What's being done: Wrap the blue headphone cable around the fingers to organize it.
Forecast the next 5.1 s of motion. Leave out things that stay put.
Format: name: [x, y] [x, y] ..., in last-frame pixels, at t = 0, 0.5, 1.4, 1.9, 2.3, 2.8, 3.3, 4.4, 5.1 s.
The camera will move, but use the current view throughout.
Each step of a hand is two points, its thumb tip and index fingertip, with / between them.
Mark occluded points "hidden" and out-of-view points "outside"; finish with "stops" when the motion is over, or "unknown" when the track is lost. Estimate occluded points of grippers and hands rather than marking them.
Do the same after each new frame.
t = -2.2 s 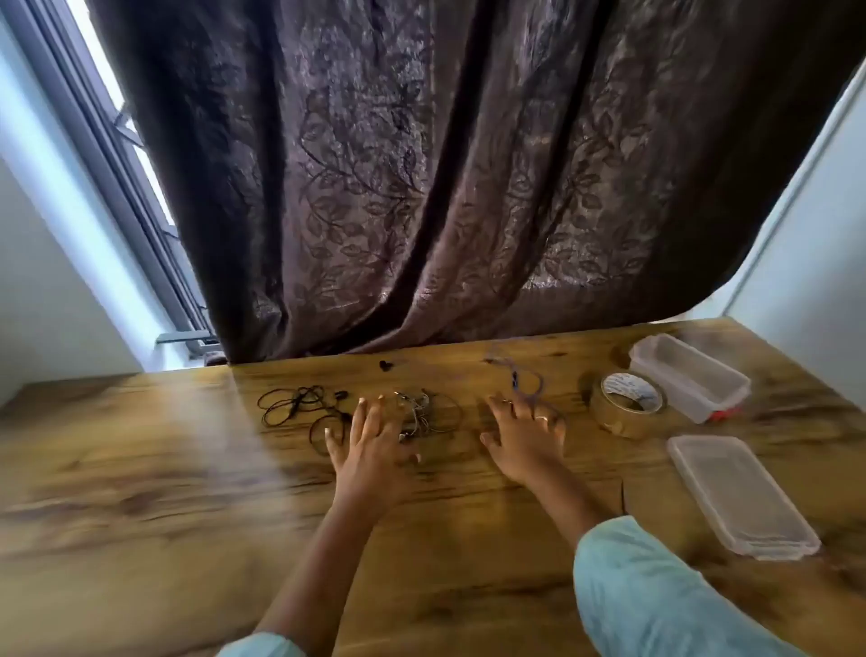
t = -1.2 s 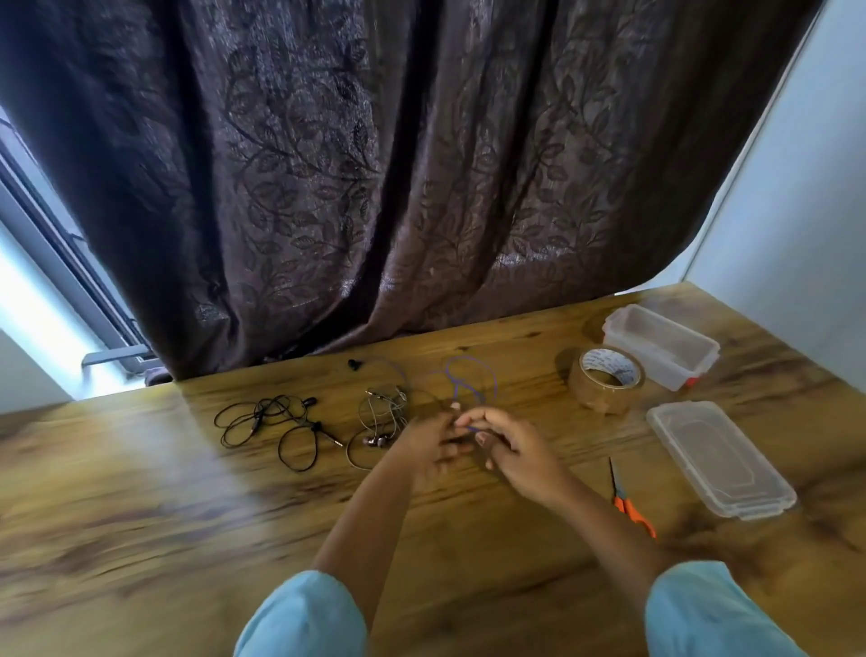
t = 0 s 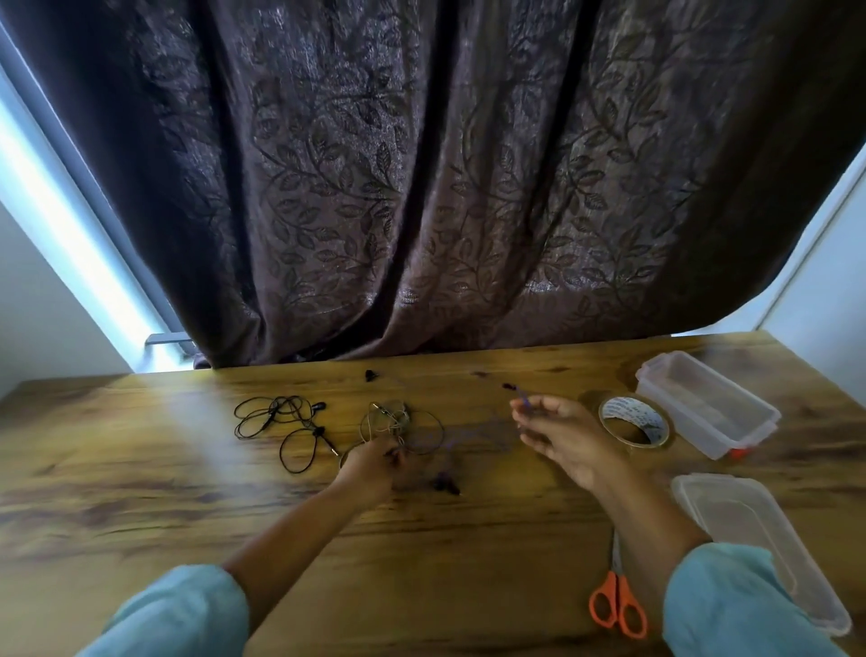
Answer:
blue wired headphones: [457, 444] [481, 449] [437, 381] [427, 351] [405, 389] [420, 395] [393, 530] [383, 387] [517, 471]
left hand: [393, 461]/[405, 465] [469, 377]/[474, 351] [416, 325]/[428, 338] [384, 391]/[384, 406] [335, 363]/[351, 387] [305, 399]/[315, 408] [381, 413]/[379, 389] [414, 387]/[380, 356] [399, 392]/[341, 367]
right hand: [512, 414]/[509, 406] [504, 372]/[482, 379] [437, 368]/[423, 373] [483, 324]/[464, 330] [472, 424]/[469, 428] [495, 394]/[487, 402] [430, 390]/[434, 415] [415, 375]/[434, 405] [418, 380]/[434, 408]

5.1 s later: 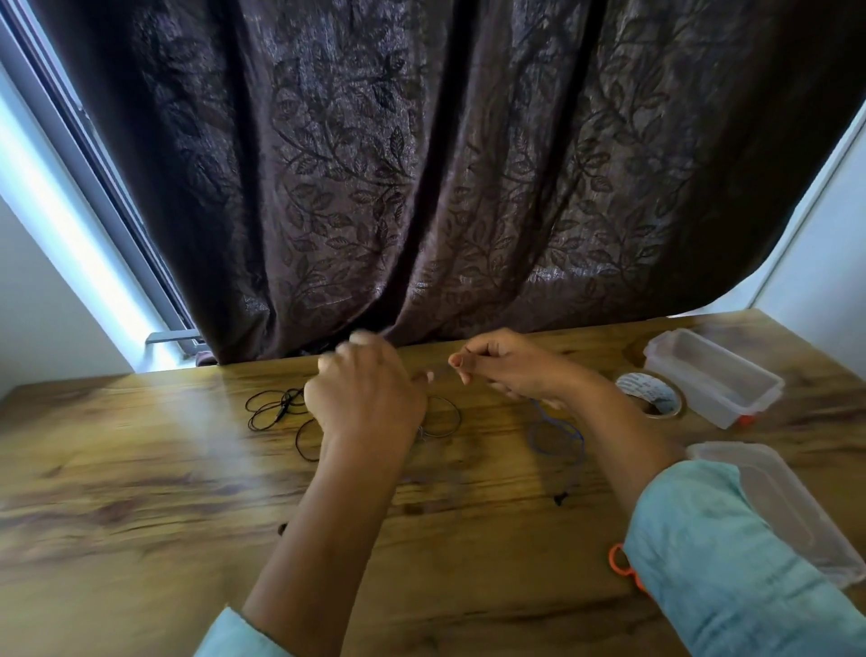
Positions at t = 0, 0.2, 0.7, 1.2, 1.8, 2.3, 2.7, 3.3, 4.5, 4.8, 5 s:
blue wired headphones: [552, 436] [474, 444] [385, 370] [453, 411] [371, 385] [480, 434] [445, 447] [414, 470] [393, 386] [390, 418] [423, 401]
left hand: [428, 368]/[369, 346] [487, 368]/[472, 351] [287, 359]/[296, 378] [445, 360]/[437, 391] [287, 392]/[281, 407] [423, 460]/[439, 447] [439, 373]/[451, 386] [374, 305]/[394, 284] [361, 326]/[387, 306] [342, 334]/[370, 317] [394, 402]/[406, 411]
right hand: [448, 355]/[465, 382] [451, 340]/[465, 369] [464, 364]/[470, 384] [430, 372]/[428, 388] [481, 364]/[473, 379] [475, 351]/[463, 359] [475, 364]/[461, 371] [430, 405]/[424, 427] [409, 401]/[408, 433] [413, 439]/[421, 467] [440, 391]/[444, 413]

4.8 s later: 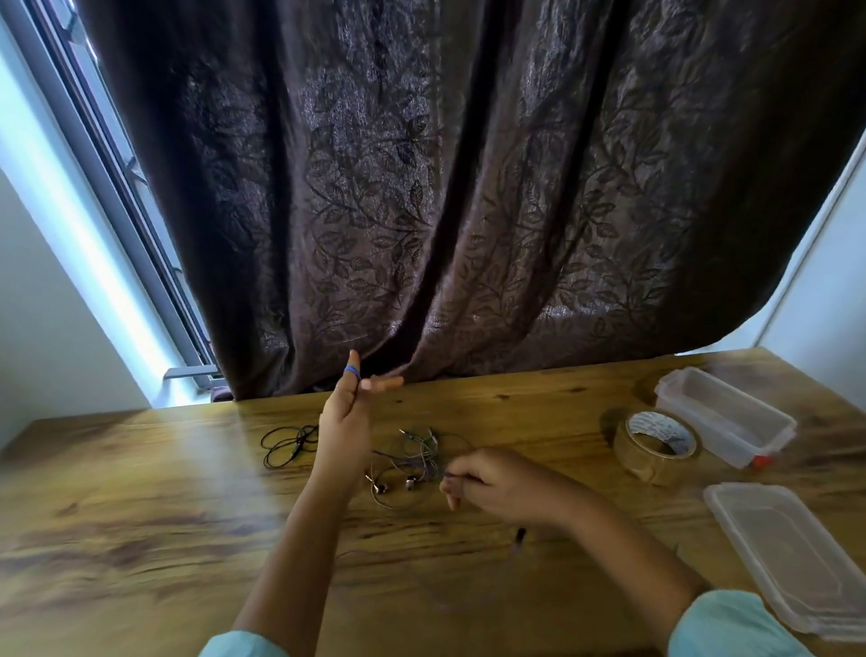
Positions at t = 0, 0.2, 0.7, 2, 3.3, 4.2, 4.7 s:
blue wired headphones: [413, 458] [443, 441] [409, 395] [415, 412] [395, 412] [436, 438] [429, 438]
left hand: [366, 374]/[393, 358] [413, 441]/[425, 450] [408, 381]/[437, 352] [411, 378]/[433, 345] [368, 362]/[380, 333] [426, 399]/[472, 419] [410, 394]/[445, 407]
right hand: [435, 480]/[443, 508] [462, 431]/[466, 453] [442, 425]/[447, 447] [433, 444]/[424, 465] [423, 463]/[419, 489] [439, 399]/[432, 407] [431, 417]/[422, 425]

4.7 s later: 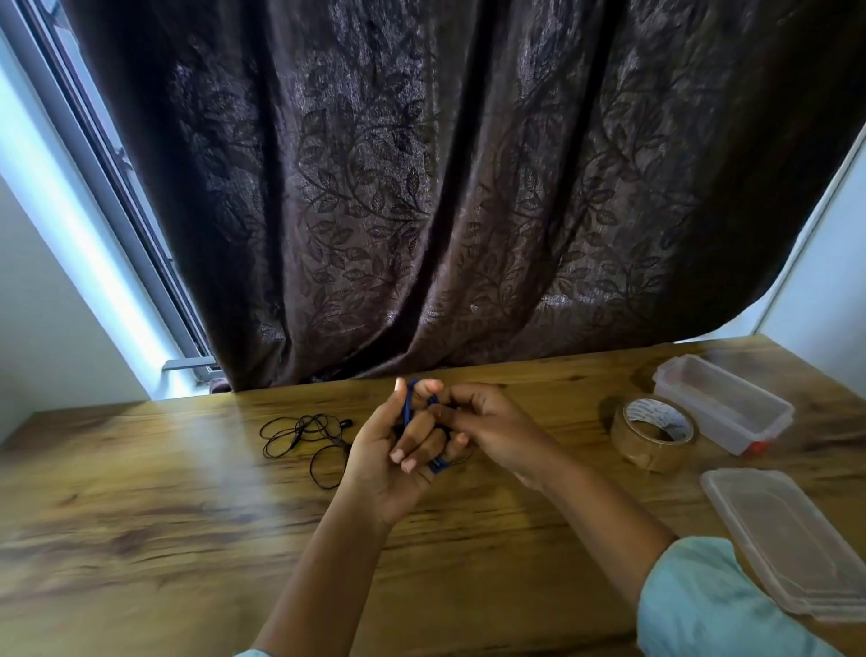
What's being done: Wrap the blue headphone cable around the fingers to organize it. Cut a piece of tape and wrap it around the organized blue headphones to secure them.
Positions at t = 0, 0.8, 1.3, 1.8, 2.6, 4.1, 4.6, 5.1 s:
blue wired headphones: [425, 425] [491, 496] [545, 527] [563, 524] [602, 523] [650, 543] stops
roll of brown tape: [654, 432] [654, 432] [654, 432] [654, 432] [652, 439] [654, 495] [651, 487] [646, 477]
left hand: [405, 381]/[440, 394] [470, 450]/[483, 471] [508, 503]/[508, 491] [523, 501]/[510, 480] [543, 510]/[533, 444] [633, 459]/[636, 454] [607, 436]/[615, 430] [608, 423]/[615, 414]
right hand: [426, 404]/[417, 413] [487, 450]/[483, 458] [542, 500]/[536, 498] [560, 470]/[554, 458] [647, 462]/[626, 422] [641, 451]/[631, 448] [656, 449]/[650, 441] [683, 499]/[683, 494]

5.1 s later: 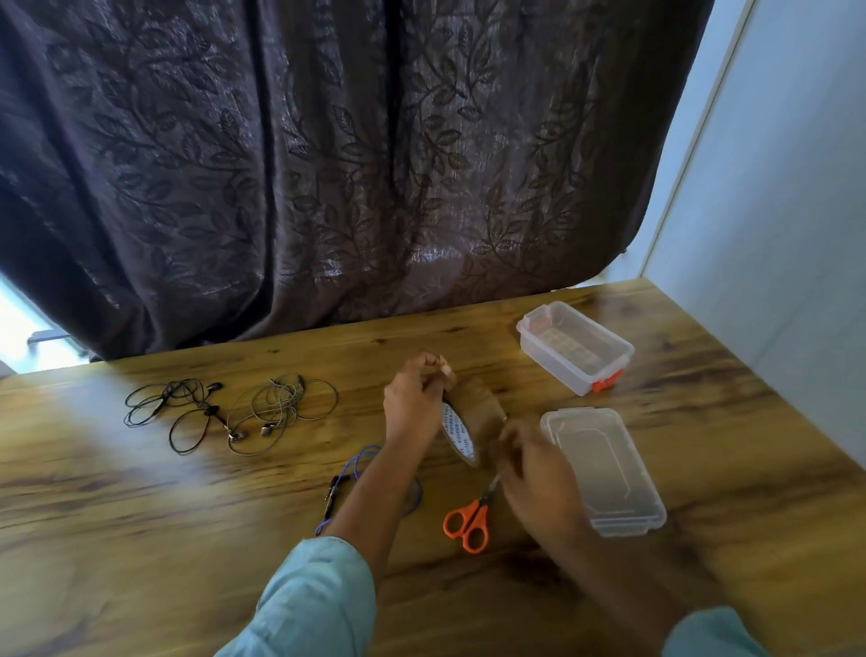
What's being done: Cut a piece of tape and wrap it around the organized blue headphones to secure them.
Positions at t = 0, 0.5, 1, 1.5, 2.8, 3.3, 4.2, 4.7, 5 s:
blue wired headphones: [355, 477] [355, 477] [355, 477] [355, 477] [355, 477] [355, 477] [355, 477] [355, 477] [369, 512]
roll of brown tape: [474, 423] [475, 427] [480, 433] [481, 429] [482, 439] [485, 440] [454, 373] stops
orange-handled scissors: [472, 519] [482, 483] [497, 517] [553, 409] [511, 375] [504, 399] [499, 400] stops
small piece of brown tape: hidden hidden hidden hidden [462, 349] [469, 370] [377, 369] [317, 435] [311, 443]
left hand: [439, 374]/[446, 365] [449, 357]/[455, 356] [456, 361]/[463, 354] [464, 364]/[469, 363] [456, 332]/[461, 336] [460, 364]/[499, 390] [373, 361]/[397, 380] [319, 424]/[330, 443] [310, 430]/[344, 469]
right hand: [489, 441]/[492, 437] [503, 509]/[492, 496] [507, 516]/[502, 502] [545, 432]/[547, 417] [518, 381]/[503, 378] [506, 402]/[511, 401] [462, 388]/[439, 366] [372, 446]/[367, 433] [374, 470]/[365, 449]

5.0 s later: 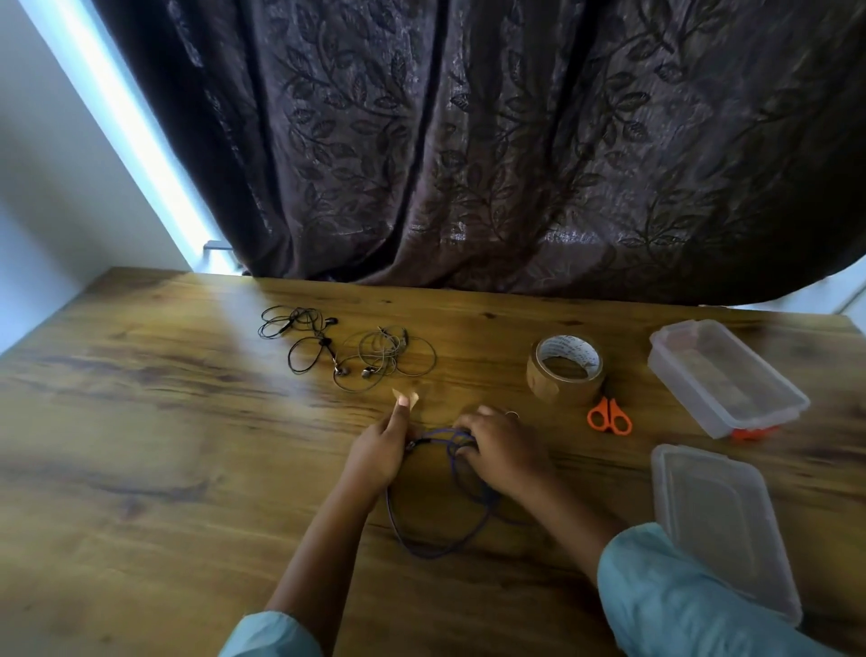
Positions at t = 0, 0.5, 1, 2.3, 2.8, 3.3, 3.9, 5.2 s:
blue wired headphones: [444, 481] [452, 456] [488, 474] [488, 474] [488, 474] [488, 474] [462, 457] [388, 371]
small piece of brown tape: [406, 398] [405, 401] [445, 383] [571, 383] [582, 388] stops
left hand: [408, 387]/[430, 433] [398, 398]/[421, 445] [442, 385]/[447, 419] [552, 391]/[564, 367] [550, 393]/[563, 365] [481, 406]/[494, 380] [413, 435]/[410, 423] [327, 304]/[335, 320]
right hand: [457, 442]/[452, 419] [465, 401]/[460, 406] [478, 372]/[465, 379] [588, 382]/[573, 377] [584, 377]/[573, 365] [541, 379]/[529, 368] [466, 430]/[468, 401] [423, 316]/[409, 321]

